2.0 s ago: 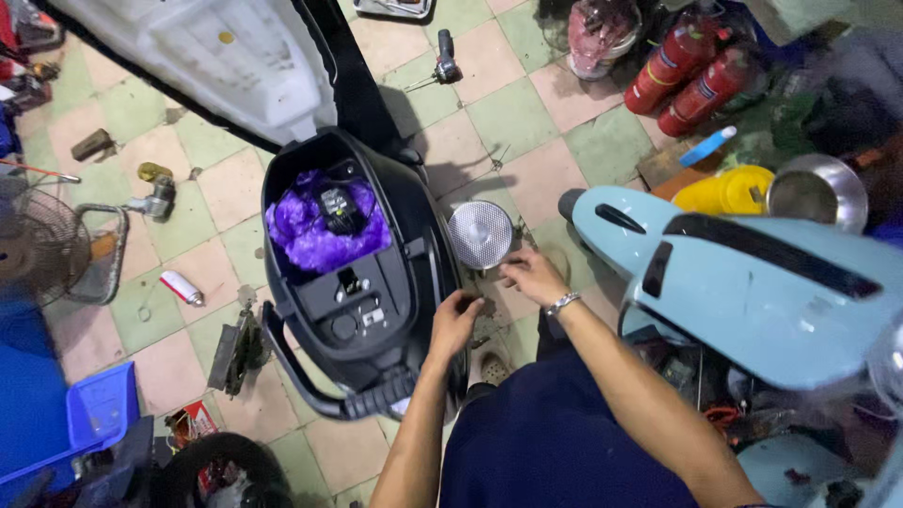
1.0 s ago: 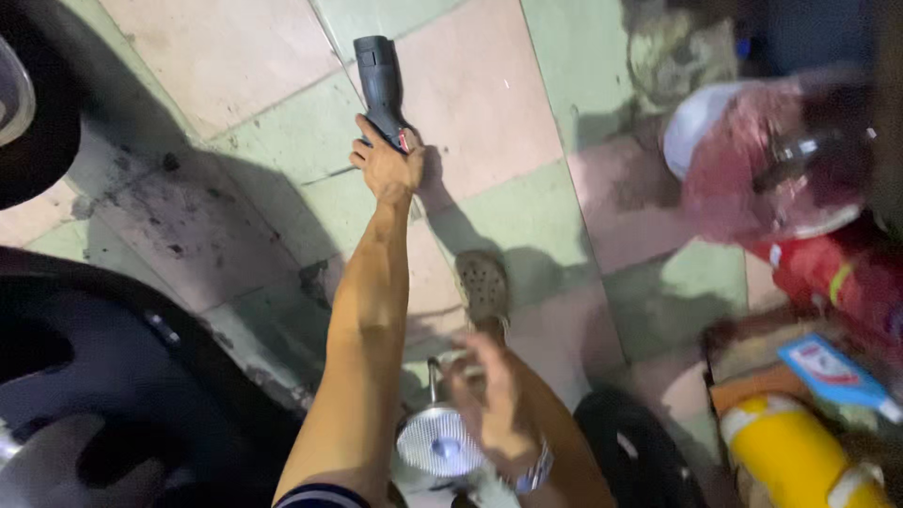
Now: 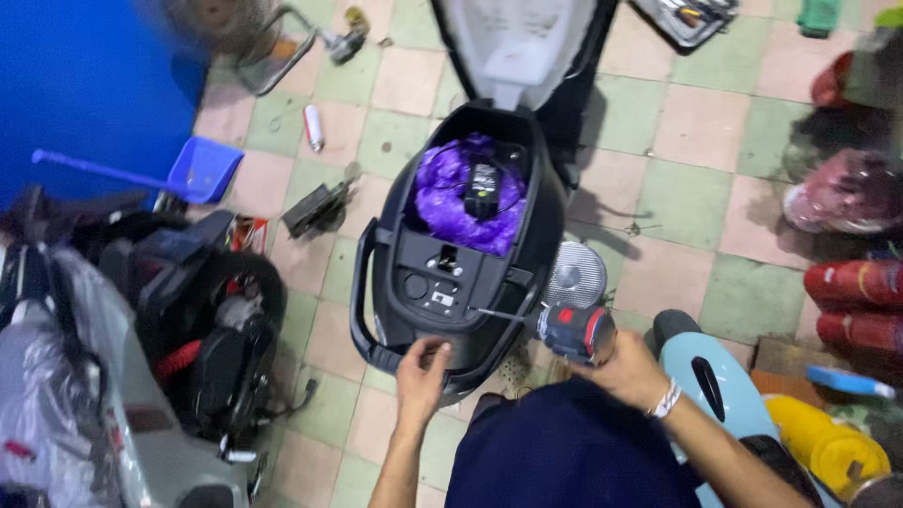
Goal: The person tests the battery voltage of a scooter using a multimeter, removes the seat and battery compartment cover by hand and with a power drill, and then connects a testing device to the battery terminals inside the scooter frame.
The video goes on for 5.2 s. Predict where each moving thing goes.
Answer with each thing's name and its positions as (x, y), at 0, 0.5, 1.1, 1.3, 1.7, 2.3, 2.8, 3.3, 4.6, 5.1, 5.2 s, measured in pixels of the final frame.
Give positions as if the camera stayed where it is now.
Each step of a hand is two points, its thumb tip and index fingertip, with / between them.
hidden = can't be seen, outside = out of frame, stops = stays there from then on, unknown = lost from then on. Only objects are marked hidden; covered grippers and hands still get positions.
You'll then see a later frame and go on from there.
black and red cordless drill: (576, 334) (468, 357) (425, 350) (421, 354) (409, 258) (434, 264) (431, 238) (422, 264) (363, 263) (380, 253) (375, 248)
left hand: (446, 346)/(447, 342) (456, 306)/(452, 281) (441, 303)/(446, 291) (437, 293)/(440, 280) (428, 253)/(440, 243) (437, 261)/(453, 261) (449, 254)/(457, 257) (446, 265)/(461, 269) (412, 252)/(430, 242) (414, 248)/(428, 253) (415, 249)/(428, 254)
right hand: (566, 365)/(570, 343) (452, 373)/(478, 333) (402, 357)/(437, 342) (397, 354)/(422, 346) (398, 288)/(428, 268) (413, 288)/(440, 282) (401, 251)/(429, 263) (391, 259)/(403, 286) (338, 259)/(378, 281) (364, 253)/(392, 263) (355, 254)/(390, 267)

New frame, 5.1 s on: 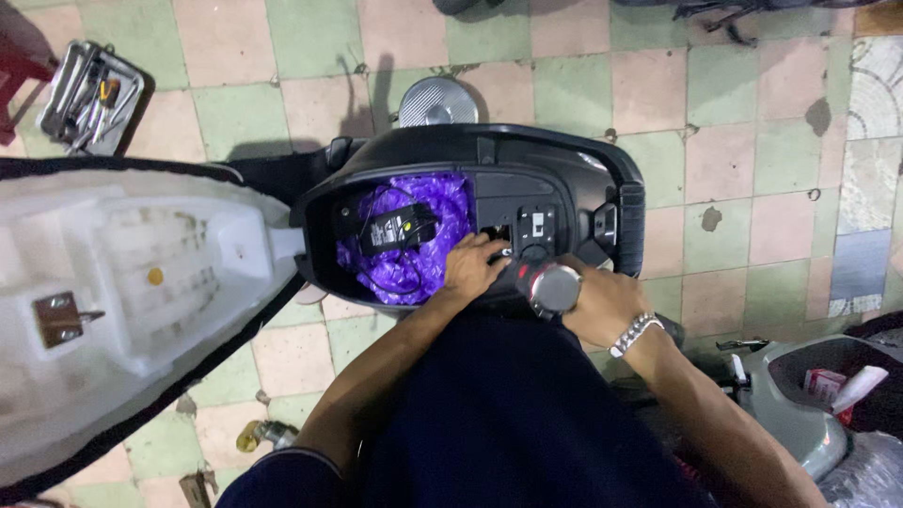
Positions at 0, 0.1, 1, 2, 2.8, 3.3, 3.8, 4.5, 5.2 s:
black and red cordless drill: (550, 286) (545, 296) (588, 292) (361, 226) (361, 225) (348, 216) (351, 217) (368, 243) (366, 272)
left hand: (506, 263)/(505, 247) (508, 262)/(506, 246) (507, 253)/(497, 245) (361, 226)/(352, 233) (363, 228)/(361, 229) (368, 232)/(366, 234) (368, 221)/(361, 223) (374, 238)/(369, 241) (380, 238)/(374, 239)
right hand: (561, 303)/(554, 269) (565, 312)/(557, 270) (591, 319)/(589, 287) (363, 248)/(368, 221) (365, 248)/(367, 224) (348, 237)/(355, 215) (350, 243)/(364, 216) (379, 263)/(382, 249) (372, 280)/(352, 246)

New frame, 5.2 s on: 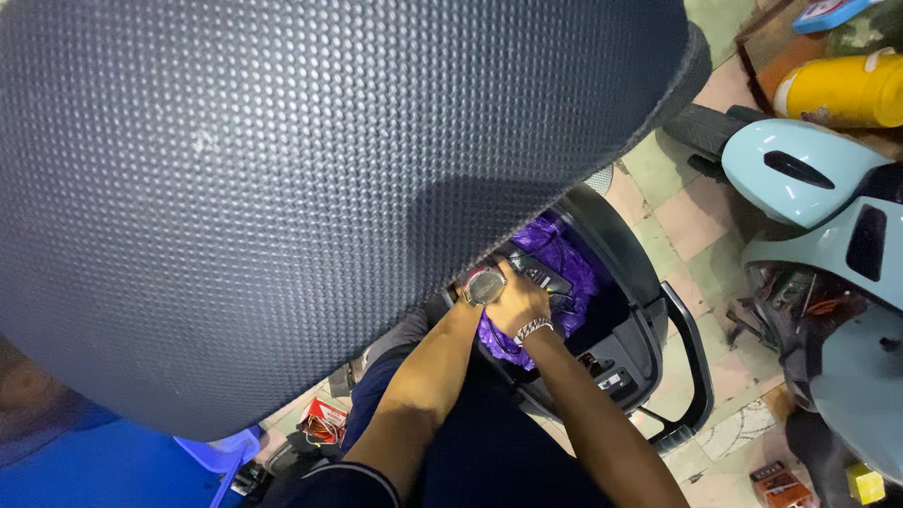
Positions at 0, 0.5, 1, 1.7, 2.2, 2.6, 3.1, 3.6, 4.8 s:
black and red cordless drill: (485, 285) (478, 288) (473, 289) (470, 282) (528, 315) outside (585, 491) outside outside
left hand: (496, 249)/(484, 238) (495, 250)/(481, 237) (494, 247)/(479, 232) (498, 250)/(480, 233) (490, 241)/(466, 227) (552, 305)/(551, 275) (601, 460)/(588, 436) (604, 444)/(586, 417) (608, 411)/(619, 397)
right hand: (485, 298)/(497, 253) (481, 301)/(493, 252) (482, 286)/(489, 260) (483, 294)/(488, 247) (529, 341)/(551, 302) (573, 502)/(588, 506) (560, 506)/(567, 499) outside outside

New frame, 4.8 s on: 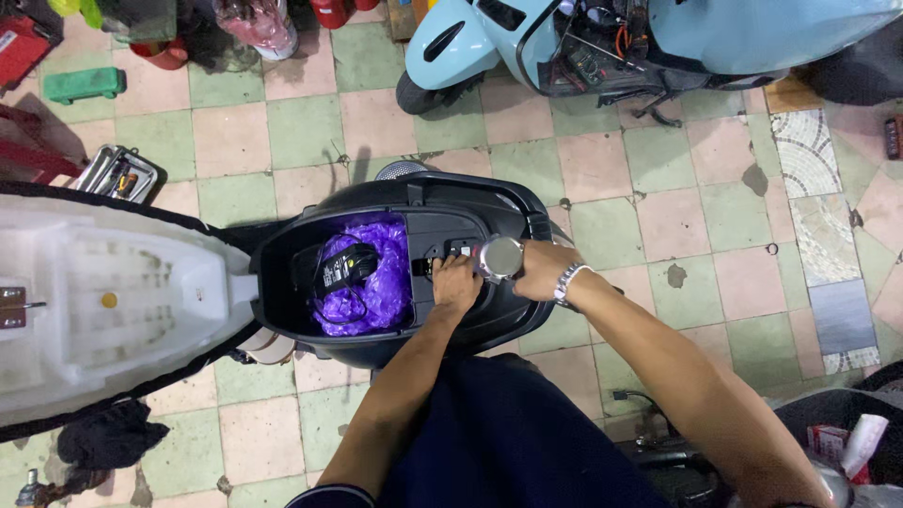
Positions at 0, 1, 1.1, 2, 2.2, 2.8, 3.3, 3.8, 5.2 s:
black and red cordless drill: (499, 258) (510, 238) (504, 235) (493, 233) (497, 233) (498, 231) (491, 227) (489, 224) (589, 296)
left hand: (478, 272)/(474, 257) (476, 267)/(474, 243) (475, 268)/(473, 243) (478, 258)/(473, 249) (478, 255)/(473, 246) (475, 258)/(474, 249) (475, 256)/(471, 250) (476, 252)/(471, 253) (456, 273)/(457, 264)
right hand: (519, 287)/(518, 269) (527, 267)/(527, 247) (526, 259)/(523, 243) (516, 262)/(520, 257) (517, 260)/(521, 254) (518, 257)/(525, 248) (516, 251)/(518, 244) (520, 255)/(525, 259) (572, 328)/(577, 325)

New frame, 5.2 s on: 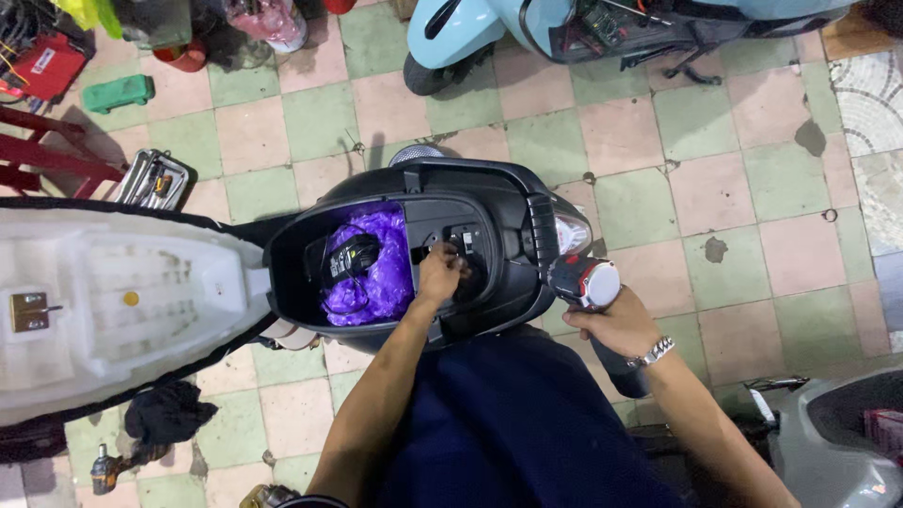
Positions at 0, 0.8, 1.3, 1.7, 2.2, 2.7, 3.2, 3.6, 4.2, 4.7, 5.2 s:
black and red cordless drill: (586, 284) (592, 307) (597, 316) (600, 368) (572, 355) (562, 333) stops
black scooter seat with white underside: (99, 308) (99, 308) (99, 308) (99, 308) (99, 308) (99, 308) (99, 308) (99, 308) (31, 307) (313, 270) (332, 262)
left hand: (457, 261)/(459, 252) (480, 256)/(477, 250) (473, 257)/(455, 243) (525, 313)/(520, 307) (537, 359)/(533, 358) (498, 386)/(495, 389) (531, 354)/(528, 353) (438, 370)/(437, 365) (62, 397)/outside (334, 362)/(315, 342) (219, 340)/(255, 337)
right hand: (566, 318)/(573, 314) (570, 335)/(577, 327) (582, 347)/(585, 344) (586, 393)/(629, 350) (561, 365)/(579, 360) (553, 347)/(574, 340) (561, 325)/(560, 314) (459, 306)/(496, 289) (452, 305)/(485, 294) (462, 266)/(454, 252) (403, 305)/(427, 287)

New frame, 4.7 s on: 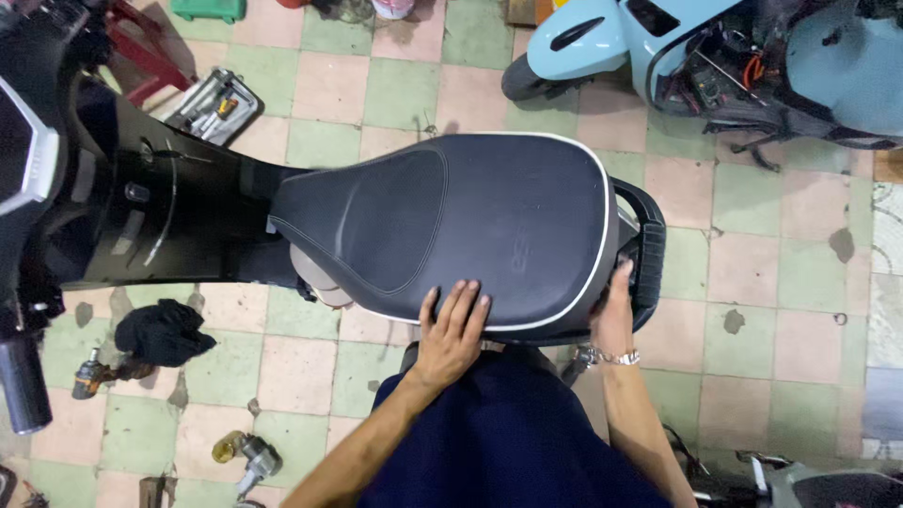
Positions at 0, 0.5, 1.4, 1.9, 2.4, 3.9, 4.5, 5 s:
black scooter seat with white underside: (459, 229) (469, 226) (441, 284) (373, 252) (405, 216) (453, 220) (453, 217) (470, 216)
left hand: (474, 320)/(485, 296) (366, 268)/(375, 276) (362, 341)/(364, 335) (372, 300)/(376, 284) (462, 293)/(443, 271) (556, 245)/(627, 254) (590, 235)/(631, 242) (604, 224)/(632, 235)
right hand: (628, 265)/(601, 251) (575, 285)/(577, 275) (607, 350)/(614, 317) (594, 319)/(599, 292) (630, 281)/(634, 262) (657, 260)/(657, 251) (661, 256)/(664, 239) (686, 248)/(719, 215)

